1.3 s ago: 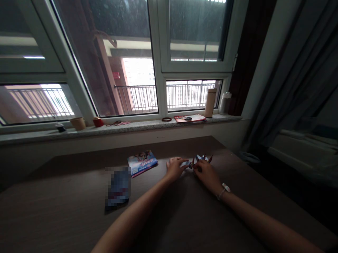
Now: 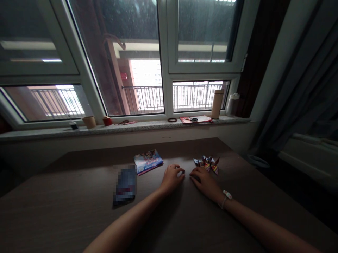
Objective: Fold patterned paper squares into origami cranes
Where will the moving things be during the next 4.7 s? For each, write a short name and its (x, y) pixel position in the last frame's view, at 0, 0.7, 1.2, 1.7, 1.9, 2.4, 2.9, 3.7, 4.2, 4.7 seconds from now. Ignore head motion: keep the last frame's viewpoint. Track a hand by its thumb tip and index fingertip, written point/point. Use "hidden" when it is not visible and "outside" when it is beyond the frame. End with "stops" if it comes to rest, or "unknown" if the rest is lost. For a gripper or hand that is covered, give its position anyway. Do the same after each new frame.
blue and red patterned paper square: (148, 161) (148, 161) (148, 161) (148, 162) (148, 161) (151, 162) (172, 169) (179, 178) (181, 181) (177, 183)
left hand: (184, 175)/(185, 171) (157, 174)/(156, 167) (155, 172)/(155, 168) (153, 171)/(154, 170) (152, 170)/(154, 169) (158, 171)/(158, 169) (170, 174)/(167, 171) (164, 172)/(162, 167) (177, 185)/(178, 176) (180, 188)/(180, 176)
right hand: (193, 177)/(189, 177) (169, 170)/(163, 168) (162, 166)/(157, 166) (161, 166)/(160, 167) (161, 165)/(161, 166) (165, 167)/(163, 168) (183, 177)/(180, 176) (188, 185)/(184, 182) (187, 184)/(183, 183) (187, 185)/(179, 176)

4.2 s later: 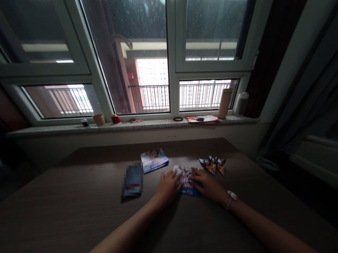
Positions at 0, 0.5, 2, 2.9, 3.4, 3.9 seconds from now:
left hand: (182, 183)/(183, 174) (185, 187)/(185, 175) (186, 187)/(185, 175) (185, 191)/(184, 178) (183, 201)/(183, 183) (183, 204)/(183, 183)
right hand: (193, 183)/(188, 181) (192, 183)/(184, 175) (190, 185)/(185, 173) (191, 186)/(184, 178) (191, 198)/(186, 179) (191, 198)/(185, 181)

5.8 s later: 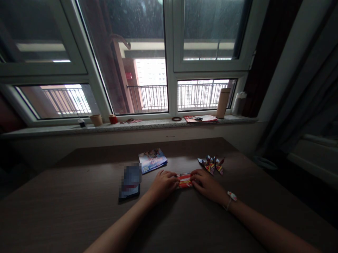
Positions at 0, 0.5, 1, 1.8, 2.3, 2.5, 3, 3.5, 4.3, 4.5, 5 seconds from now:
left hand: (177, 184)/(180, 182) (178, 182)/(181, 180) (178, 182)/(181, 179) (186, 190)/(186, 187) (184, 189)/(187, 187) (183, 190)/(186, 183) (183, 190)/(186, 182) (182, 189)/(185, 182) (181, 189)/(185, 181) (180, 187)/(183, 180) (179, 185)/(182, 180)
right hand: (193, 182)/(189, 182) (191, 182)/(190, 181) (191, 182)/(190, 180) (191, 180)/(190, 177) (192, 178)/(186, 175) stops

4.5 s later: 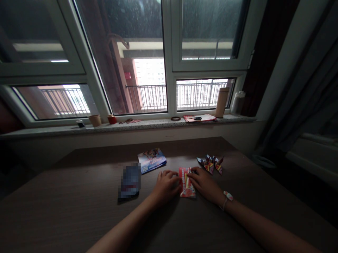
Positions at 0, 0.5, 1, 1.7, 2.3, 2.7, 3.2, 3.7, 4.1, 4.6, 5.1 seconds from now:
right hand: (190, 178)/(186, 175) (190, 178)/(186, 175) (190, 179)/(186, 176) (192, 184)/(186, 175) (197, 199)/(188, 174) (196, 199)/(188, 174) (191, 186)/(190, 185) (191, 186)/(190, 188) (191, 182)/(189, 184) (190, 177)/(186, 174) (189, 177)/(186, 170)

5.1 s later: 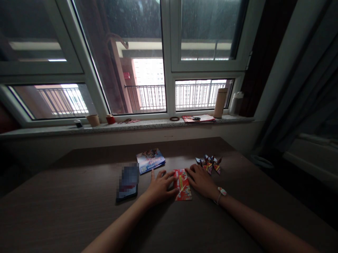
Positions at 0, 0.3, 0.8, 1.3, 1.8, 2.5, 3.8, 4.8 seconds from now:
right hand: (188, 177)/(185, 170) (188, 176)/(185, 175) (187, 181)/(185, 177) (189, 191)/(185, 176) (192, 202)/(185, 174) (190, 181)/(186, 178) (188, 176)/(186, 173) (192, 198)/(186, 173)

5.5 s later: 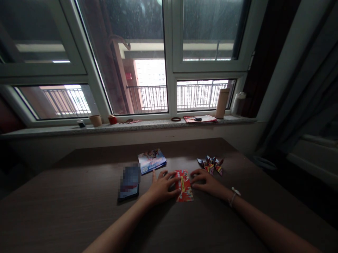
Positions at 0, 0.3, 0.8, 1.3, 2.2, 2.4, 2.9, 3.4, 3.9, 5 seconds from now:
right hand: (192, 186)/(191, 185) (192, 183)/(189, 182) (191, 179)/(187, 172) (191, 177)/(187, 170) (190, 186)/(187, 172) (191, 191)/(187, 173) (194, 203)/(188, 173) (192, 196)/(188, 175) (191, 190)/(188, 179) (189, 176)/(187, 170)

